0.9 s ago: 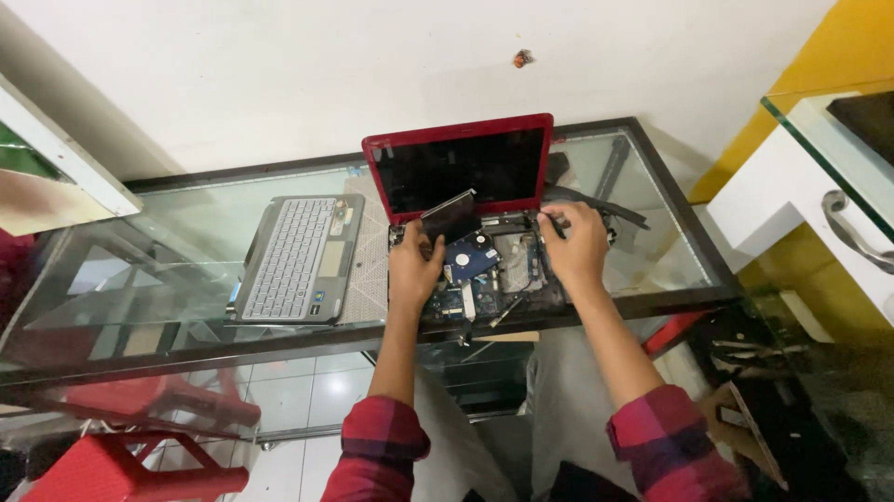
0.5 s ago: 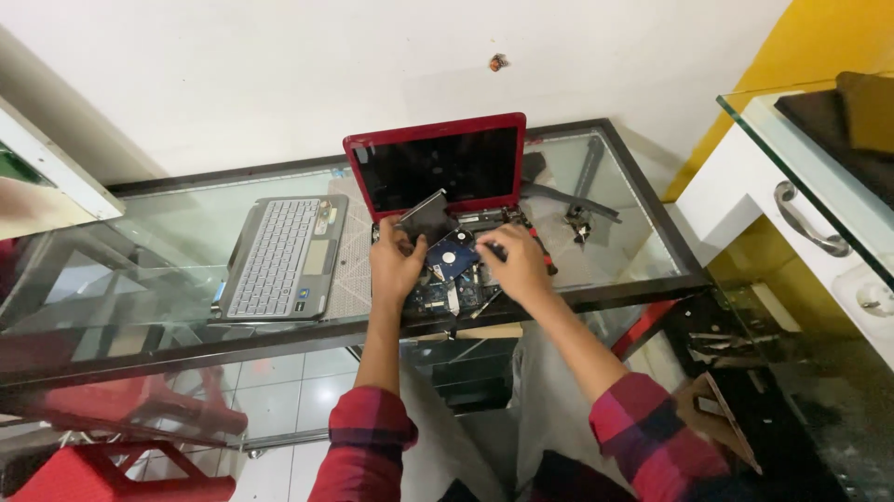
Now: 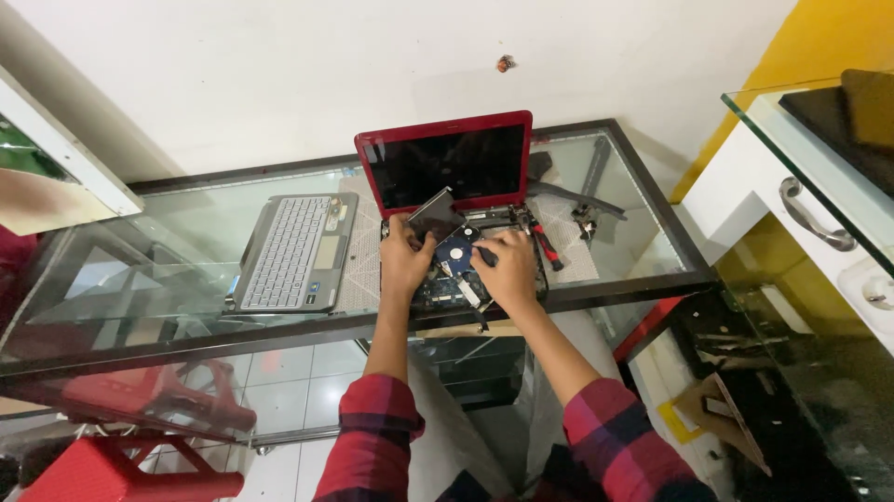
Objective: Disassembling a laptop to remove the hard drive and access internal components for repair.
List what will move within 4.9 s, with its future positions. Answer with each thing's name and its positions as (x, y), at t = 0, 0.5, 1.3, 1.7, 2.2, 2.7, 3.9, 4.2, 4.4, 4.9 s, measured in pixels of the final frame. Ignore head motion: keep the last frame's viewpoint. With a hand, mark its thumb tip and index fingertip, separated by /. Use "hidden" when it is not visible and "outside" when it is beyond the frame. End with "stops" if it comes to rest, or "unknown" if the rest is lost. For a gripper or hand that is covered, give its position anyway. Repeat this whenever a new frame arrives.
2.5-inch hard drive with blue circuit board and white label: (460, 252) (457, 253) (458, 247) (458, 242) (471, 242) (470, 223) (452, 234) stops
small black pad: (486, 257) (481, 260) (482, 260) (480, 260) (505, 249) (505, 233) (461, 230) (469, 226) (480, 229) (505, 236)
left hand: (431, 236)/(414, 221) (430, 236)/(413, 221) (425, 231)/(411, 218) (412, 221)/(404, 213) (473, 250)/(452, 246) (473, 240)/(457, 220) (463, 254)/(439, 222) (454, 255)/(437, 219) (445, 250)/(428, 217) (440, 242)/(438, 211)
right hand: (478, 250)/(476, 248) (472, 254)/(467, 252) (470, 257)/(471, 253) (471, 259)/(465, 240) (481, 237)/(491, 232) (486, 228)/(494, 220) (471, 234)/(458, 229) (481, 234)/(471, 228) (472, 262)/(456, 257) (500, 233)/(494, 223)

